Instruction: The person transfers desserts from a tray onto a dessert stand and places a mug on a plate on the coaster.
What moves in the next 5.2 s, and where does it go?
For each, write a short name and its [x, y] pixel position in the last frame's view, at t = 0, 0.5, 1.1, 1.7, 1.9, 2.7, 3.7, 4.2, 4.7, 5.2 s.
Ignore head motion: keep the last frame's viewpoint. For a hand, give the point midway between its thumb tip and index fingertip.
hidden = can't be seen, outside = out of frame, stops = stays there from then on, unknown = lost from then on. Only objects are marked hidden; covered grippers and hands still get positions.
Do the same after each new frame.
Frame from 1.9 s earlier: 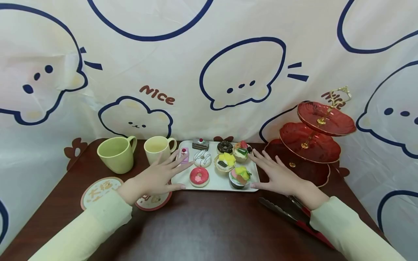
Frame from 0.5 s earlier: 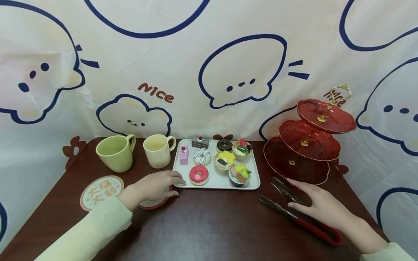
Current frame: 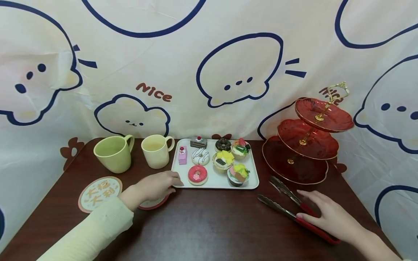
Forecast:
metal tongs with red handles: [296, 217] [296, 217] [294, 217] [294, 214] [294, 214] [289, 207] [267, 195] [263, 192] stops
right hand: [292, 204] [297, 212] [295, 215] [295, 213] [295, 213] [291, 205] [271, 193] [267, 191] stops

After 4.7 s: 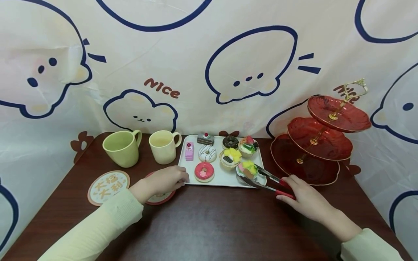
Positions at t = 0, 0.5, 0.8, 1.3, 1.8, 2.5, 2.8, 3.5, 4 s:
metal tongs with red handles: [270, 188] [272, 190] [270, 190] [271, 188] [276, 185] [292, 175] [300, 174] [309, 172] [305, 170]
fruit cupcake in dark cup: [247, 171] [248, 170] [247, 170] [248, 169] [252, 167] [270, 154] [279, 152] [289, 152] [287, 153]
right hand: [275, 189] [276, 191] [274, 190] [276, 189] [281, 186] [299, 178] [307, 177] [314, 176] [312, 174]

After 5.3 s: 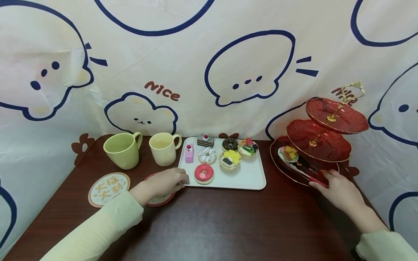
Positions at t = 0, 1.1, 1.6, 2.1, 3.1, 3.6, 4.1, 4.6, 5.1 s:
metal tongs with red handles: [306, 175] [318, 187] [321, 190] [314, 194] [277, 189] [266, 185] [260, 183] [253, 180] [253, 180]
right hand: [313, 177] [326, 188] [331, 193] [323, 195] [283, 190] [271, 185] [264, 182] [258, 179] [257, 179]

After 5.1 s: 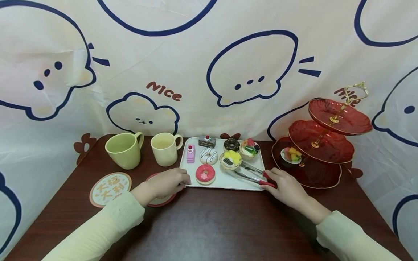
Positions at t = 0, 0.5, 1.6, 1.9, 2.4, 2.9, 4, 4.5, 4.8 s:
metal tongs with red handles: [255, 181] [256, 182] [287, 182] [296, 184] [310, 190] [320, 193] [343, 197] [350, 191] [345, 184]
cream tart with yellow topping: [231, 160] [232, 161] [262, 155] [272, 156] [286, 159] [296, 163] [318, 168] [327, 166] [322, 166]
right hand: [259, 180] [261, 181] [293, 184] [302, 188] [316, 194] [326, 198] [352, 204] [357, 197] [351, 191]

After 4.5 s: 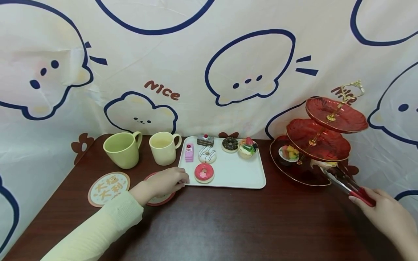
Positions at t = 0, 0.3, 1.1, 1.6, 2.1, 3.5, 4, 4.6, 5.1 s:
metal tongs with red handles: [347, 188] [342, 182] [331, 175] [331, 176] [334, 177] [333, 194] [326, 199] [299, 188] [285, 179]
cream tart with yellow topping: [324, 164] [319, 163] [310, 160] stops
right hand: [353, 194] [347, 188] [336, 177] [338, 179] [341, 183] [344, 201] [339, 205] [309, 192] [292, 181]

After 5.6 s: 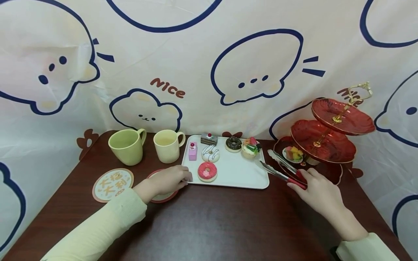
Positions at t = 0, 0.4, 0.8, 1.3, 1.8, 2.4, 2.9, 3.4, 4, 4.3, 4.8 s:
metal tongs with red handles: [283, 177] [276, 172] [270, 169] [265, 167] [265, 166] [273, 168] [285, 175] [298, 182] [315, 193] [323, 197] [332, 199]
tart with red and green fruit: [251, 148] [251, 148] [251, 148] [251, 147] [249, 148] [255, 147] [265, 151] [277, 156] [294, 164] [302, 167] [310, 169]
right hand: [290, 177] [283, 173] [277, 171] [272, 168] [271, 168] [279, 170] [292, 177] [304, 185] [323, 197] [333, 199] [342, 203]

